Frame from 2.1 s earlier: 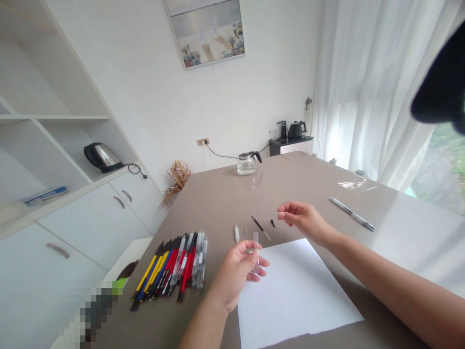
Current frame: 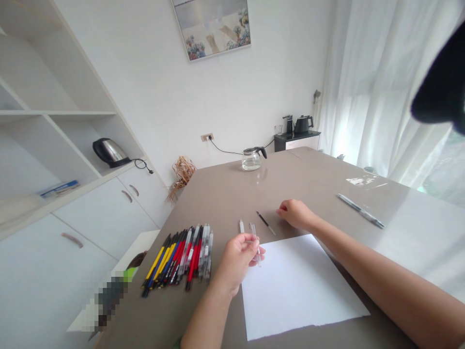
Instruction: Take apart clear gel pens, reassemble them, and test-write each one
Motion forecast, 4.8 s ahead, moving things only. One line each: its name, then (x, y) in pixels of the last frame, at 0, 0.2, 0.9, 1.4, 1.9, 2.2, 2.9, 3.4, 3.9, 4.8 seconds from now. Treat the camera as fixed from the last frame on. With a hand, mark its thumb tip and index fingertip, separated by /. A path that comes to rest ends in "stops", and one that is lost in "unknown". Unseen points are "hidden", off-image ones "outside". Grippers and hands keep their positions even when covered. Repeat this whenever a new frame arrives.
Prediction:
clear pen barrel: (256, 244) (261, 243) (259, 245) (257, 247) (255, 248) (255, 245) (227, 228) (228, 229) (238, 234) (250, 239)
black gel ink refill: (265, 223) (265, 223) (265, 223) (265, 223) (265, 223) (265, 223) (265, 223) (265, 223) (264, 220) (269, 199)
small black click plunger: (278, 212) (272, 209) (260, 226) (258, 226) (257, 233) (253, 235) (243, 237) (236, 239) (244, 247) hidden
left hand: (259, 241)/(259, 242) (263, 243)/(264, 243) (261, 241)/(263, 238) (256, 238)/(264, 239) (253, 238)/(263, 241) (253, 237)/(260, 239) (227, 227)/(228, 223) (228, 227)/(230, 226) (236, 230)/(238, 232) (253, 239)/(251, 238)
right hand: (280, 212)/(284, 217) (273, 202)/(272, 211) (263, 219)/(263, 226) (263, 220)/(262, 227) (262, 222)/(259, 228) (262, 221)/(260, 228) (261, 218)/(260, 225) (261, 216)/(261, 223) (270, 224)/(268, 227) (270, 200)/(270, 203)

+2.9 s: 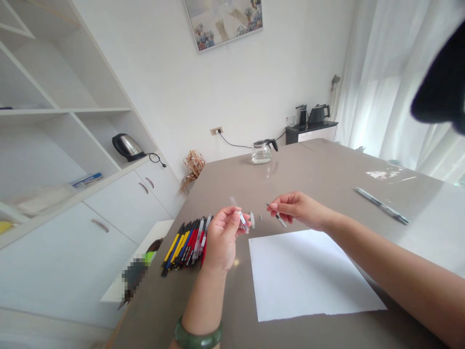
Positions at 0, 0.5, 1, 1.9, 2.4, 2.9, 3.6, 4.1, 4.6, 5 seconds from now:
clear pen barrel: (240, 215) (241, 217) (250, 222) (262, 228) (265, 230) (263, 231) (247, 224) (240, 224) (248, 225) (260, 229)
black gel ink refill: (278, 216) (278, 216) (275, 211) (282, 189) (271, 200) (267, 212) (245, 204) (239, 203) (248, 206) (264, 209)
small metal pen spring: (261, 216) (261, 216) (261, 216) (261, 216) (261, 216) (261, 216) (261, 216) (259, 216) (266, 192) (271, 178)
left hand: (240, 214)/(241, 211) (241, 215)/(242, 214) (248, 218)/(250, 220) (265, 228)/(262, 226) (268, 229)/(267, 227) (264, 227)/(265, 228) (248, 218)/(249, 217) (242, 217)/(243, 216) (249, 219)/(251, 220) (263, 225)/(263, 224)
right hand: (274, 207)/(272, 215) (274, 205)/(273, 213) (281, 215)/(280, 217) (283, 189)/(283, 193) (273, 203)/(273, 205) (269, 210)/(271, 217) (274, 207)/(276, 214) (261, 217)/(264, 215) (270, 196)/(267, 197) (276, 181)/(272, 179)

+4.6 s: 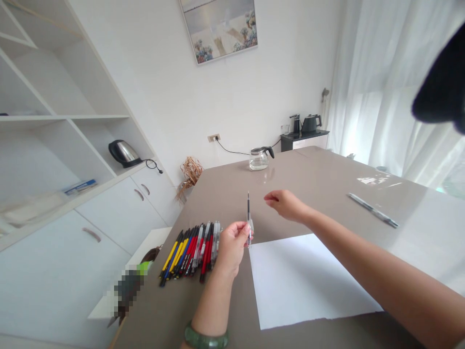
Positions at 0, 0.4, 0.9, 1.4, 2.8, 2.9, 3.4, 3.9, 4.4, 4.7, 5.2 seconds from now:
clear pen barrel: (249, 232) (261, 236) (263, 237) (262, 235) (247, 233) (249, 232) (265, 237) stops
frosted pen grip and tip section: (252, 225) (252, 225) (252, 225) (252, 225) (267, 195) (270, 191) (285, 182) (282, 187) (270, 205) stops
black gel ink refill: (248, 212) (264, 216) (267, 216) (265, 217) (246, 211) (249, 211) (270, 216) (271, 215) (266, 221) stops
small metal pen spring: (265, 199) (271, 186) (271, 195) (268, 202) (245, 195) (249, 196) (274, 201) (275, 202) hidden hidden hidden
left hand: (250, 226)/(252, 226) (263, 231)/(263, 231) (265, 233)/(266, 232) (264, 232)/(264, 231) (247, 226)/(249, 225) (250, 227)/(251, 226) (267, 234)/(267, 233) (269, 234)/(268, 233) (265, 233)/(266, 234) stops
right hand: (269, 202)/(266, 203) (275, 188)/(271, 187) (273, 192)/(270, 191) (270, 199)/(269, 202) (262, 198)/(263, 197) (269, 191)/(270, 188) (289, 182)/(290, 178) (284, 189)/(283, 184) (272, 206)/(272, 201) (272, 207)/(272, 203) (271, 209)/(274, 207)

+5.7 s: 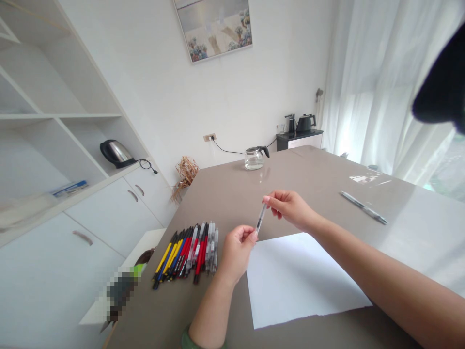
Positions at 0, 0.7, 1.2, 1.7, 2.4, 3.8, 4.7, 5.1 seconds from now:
clear pen barrel: (256, 234) (256, 234) (256, 234) (256, 234) (259, 239) (264, 247) (277, 187) (316, 174)
frosted pen grip and tip section: (264, 208) (264, 207) (263, 207) (264, 208) (265, 212) (264, 218) (259, 199) (300, 204)
black gel ink refill: (259, 222) (260, 221) (259, 222) (259, 222) (262, 226) (264, 231) (269, 192) hidden
left hand: (257, 233)/(258, 233) (257, 233)/(258, 233) (257, 233)/(257, 233) (257, 232)/(258, 233) (263, 236)/(265, 236) (269, 241)/(271, 247) (280, 256)/(278, 245) (312, 316)/(290, 265)
right hand: (267, 199)/(268, 208) (271, 194)/(266, 205) (270, 197)/(265, 203) (268, 199)/(265, 205) (267, 201)/(272, 209) (264, 204)/(264, 211) (290, 175)/(288, 182) (327, 158)/(310, 164)

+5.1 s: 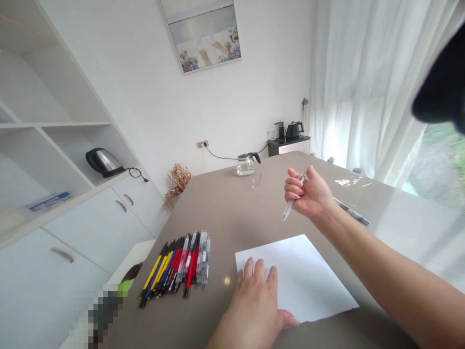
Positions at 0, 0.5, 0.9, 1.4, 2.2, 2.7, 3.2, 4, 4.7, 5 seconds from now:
clear pen barrel: (300, 181) (303, 184) (303, 183) (301, 185) (272, 224) (272, 238) (268, 241) stops
frosted pen grip and tip section: (287, 210) (287, 207) (287, 208) (284, 209) (248, 240) (250, 249) stops
left hand: (300, 323)/(279, 272) (289, 318)/(280, 277) (279, 313)/(269, 269) (291, 314)/(278, 273) (282, 310)/(259, 266) (280, 323)/(257, 265) stops
right hand: (309, 166)/(294, 172) (318, 168)/(302, 175) (318, 168)/(301, 175) (307, 171)/(300, 176) (250, 237)/(254, 236) (252, 248)/(248, 252) stops

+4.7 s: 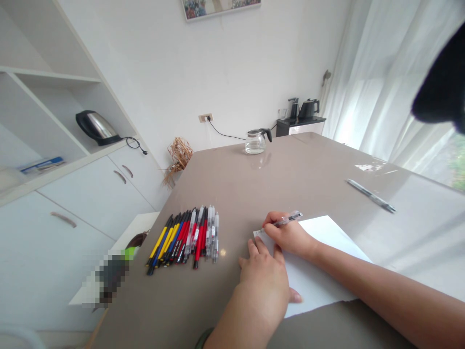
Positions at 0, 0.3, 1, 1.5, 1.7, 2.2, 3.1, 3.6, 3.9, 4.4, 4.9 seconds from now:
clear pen barrel: (291, 218) (292, 218) (291, 218) (292, 217) (291, 217) (292, 217) (296, 214) (328, 174) (356, 166) (375, 166) (331, 172)
frosted pen grip and tip section: (267, 228) (267, 228) (267, 228) (268, 228) (267, 228) (268, 229) (269, 226) (303, 199) (322, 197) (335, 197) (308, 201)
right hand: (271, 227)/(266, 232) (271, 228)/(266, 232) (269, 227)/(266, 232) (270, 227)/(266, 232) (270, 228)/(266, 233) (271, 227)/(267, 232) (271, 224)/(267, 228) (312, 178)/(301, 175) (391, 152)/(347, 184) (412, 149)/(376, 185) (322, 171)/(309, 182)

